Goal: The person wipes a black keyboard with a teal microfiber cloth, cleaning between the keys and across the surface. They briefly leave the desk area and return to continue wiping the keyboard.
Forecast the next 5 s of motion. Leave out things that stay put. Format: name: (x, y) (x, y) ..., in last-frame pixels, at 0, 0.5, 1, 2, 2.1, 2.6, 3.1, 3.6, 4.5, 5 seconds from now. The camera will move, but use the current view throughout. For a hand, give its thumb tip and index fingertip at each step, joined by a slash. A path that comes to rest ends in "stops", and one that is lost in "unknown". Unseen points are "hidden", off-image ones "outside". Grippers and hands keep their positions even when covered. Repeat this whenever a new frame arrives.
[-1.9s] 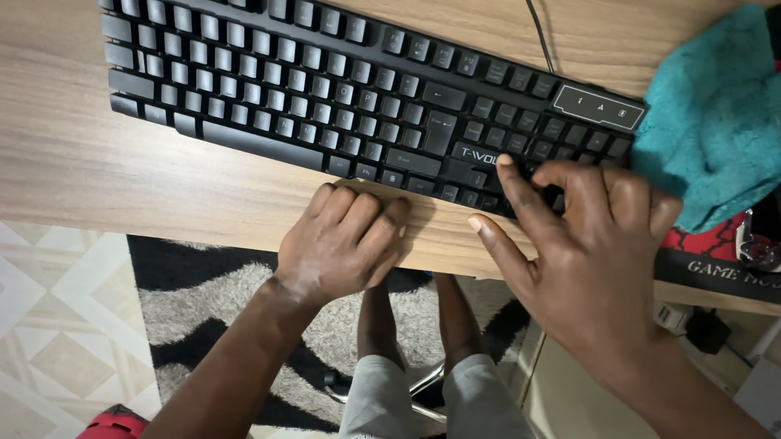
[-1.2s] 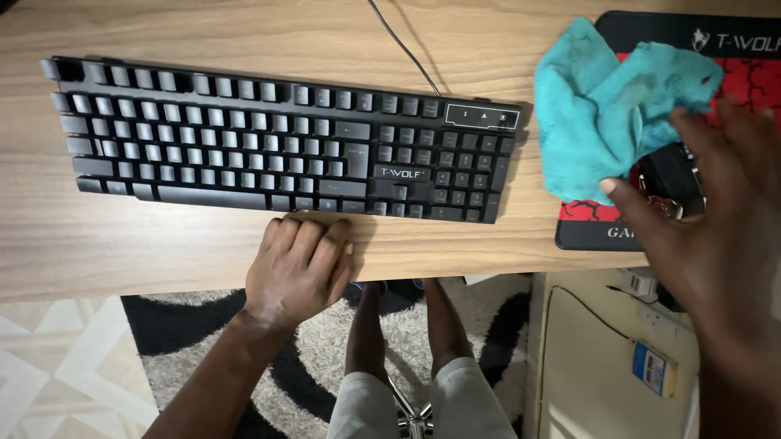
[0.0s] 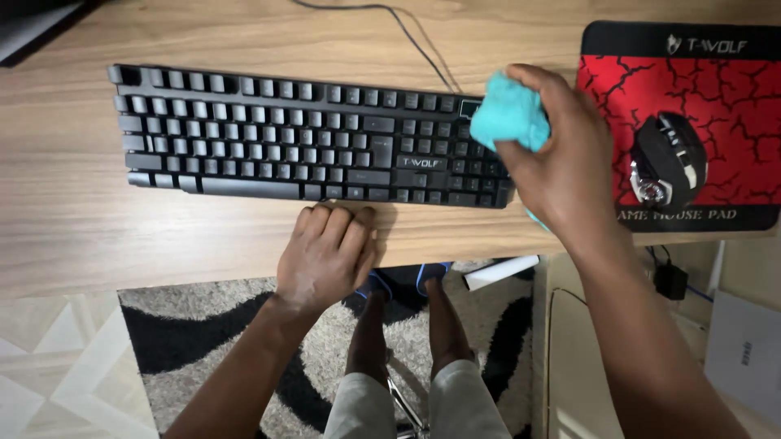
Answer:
teal microfiber cloth: (512, 119) (535, 147) (564, 132) (502, 97) (501, 99) (547, 158) (422, 259) (356, 276) (435, 262) (443, 265)
left hand: (373, 232)/(366, 219) (367, 233)/(363, 217) (368, 234)/(364, 213) (371, 233)/(362, 210) (373, 234)/(364, 213) (367, 231)/(365, 211) (376, 242)/(366, 243) (364, 292)/(326, 243) (441, 247)/(445, 238) (456, 240)/(457, 215)
right hand: (511, 146)/(511, 72) (506, 119)/(525, 83) (551, 106)/(580, 61) (472, 113)/(507, 78) (482, 116)/(505, 83) (542, 143)/(579, 111) (435, 292)/(452, 248) (481, 225)/(492, 175) (484, 274)/(477, 254) (485, 266)/(477, 242)

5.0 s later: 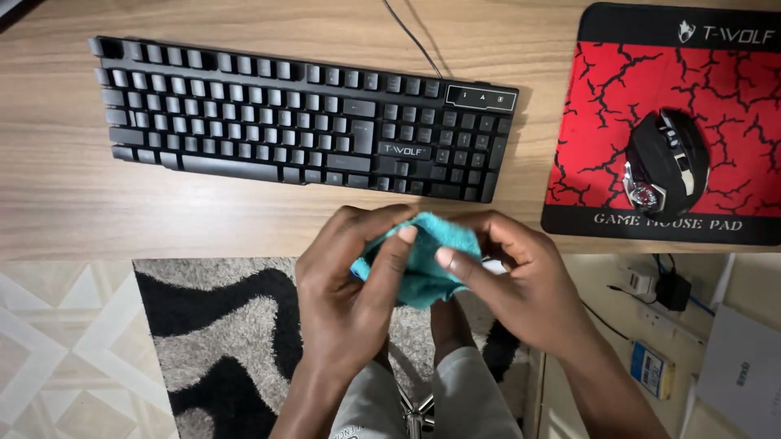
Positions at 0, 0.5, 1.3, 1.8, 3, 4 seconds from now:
teal microfiber cloth: (422, 259) (429, 286) (401, 282) (420, 180) (366, 251) (407, 195)
left hand: (409, 238)/(414, 212) (411, 362)/(425, 357) (438, 321)/(418, 266) (441, 178)/(425, 157) (417, 169)/(424, 152) (439, 167)/(435, 151)
right hand: (447, 265)/(442, 240) (466, 239)/(458, 218) (452, 277)/(450, 251) (488, 143)/(529, 84) (448, 193)/(516, 86) (447, 187)/(507, 92)

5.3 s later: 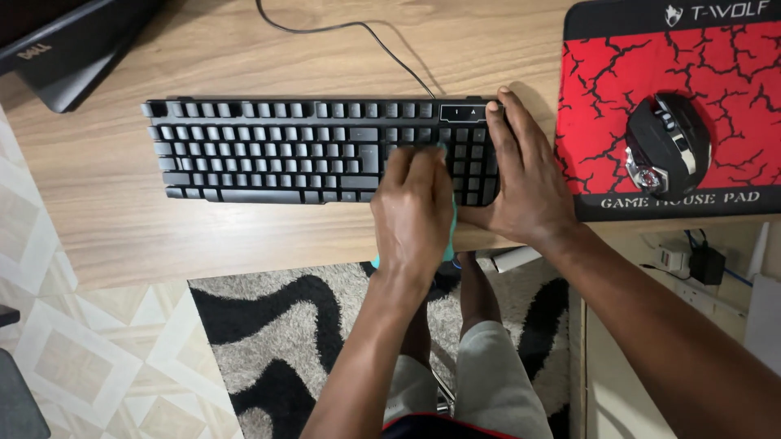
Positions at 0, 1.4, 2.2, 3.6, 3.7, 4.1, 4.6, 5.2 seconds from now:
teal microfiber cloth: (427, 207) (473, 235) (493, 256) (419, 243) (413, 242) (430, 266) (403, 202) (337, 226)
left hand: (435, 163)/(440, 150) (460, 170)/(470, 167) (479, 213)/(480, 210) (423, 217)/(423, 209) (402, 214)/(404, 199) (419, 249)/(422, 233) (401, 214)/(397, 198) (351, 216)/(357, 191)
right hand: (452, 197)/(490, 103) (473, 212)/(494, 112) (489, 203)/(495, 111) (443, 209)/(490, 115) (446, 209)/(488, 114) (447, 209)/(490, 114) (447, 209)/(483, 116) (444, 207)/(480, 118)

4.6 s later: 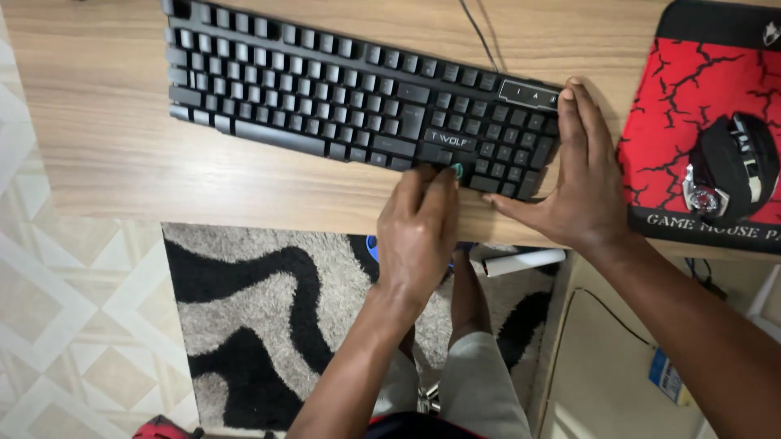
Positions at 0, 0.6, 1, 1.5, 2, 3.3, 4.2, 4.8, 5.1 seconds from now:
teal microfiber cloth: (454, 174) (371, 189) (336, 236) (340, 237) (344, 233) (171, 113) outside outside outside
left hand: (450, 187)/(449, 169) (388, 180)/(402, 153) (370, 163)/(386, 136) (411, 157)/(425, 155) (406, 140)/(411, 133) (268, 75)/(266, 36) outside outside outside
right hand: (492, 194)/(569, 93) (489, 191)/(566, 94) (488, 192)/(562, 95) (489, 190)/(561, 94) (488, 191)/(561, 94) (488, 190)/(549, 84) unknown

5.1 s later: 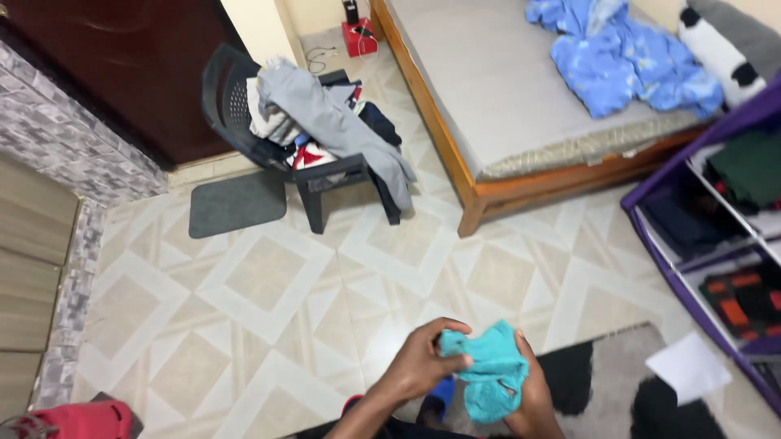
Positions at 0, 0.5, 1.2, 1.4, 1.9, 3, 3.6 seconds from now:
teal microfiber cloth: (488, 368) (451, 143) (451, 5) outside outside outside outside
left hand: (462, 360)/(467, 333) (413, 142)/(423, 139) (427, 2)/(430, 3) outside outside outside outside
right hand: (519, 337)/(497, 340) (468, 128)/(458, 130) outside/(463, 6) outside outside outside outside

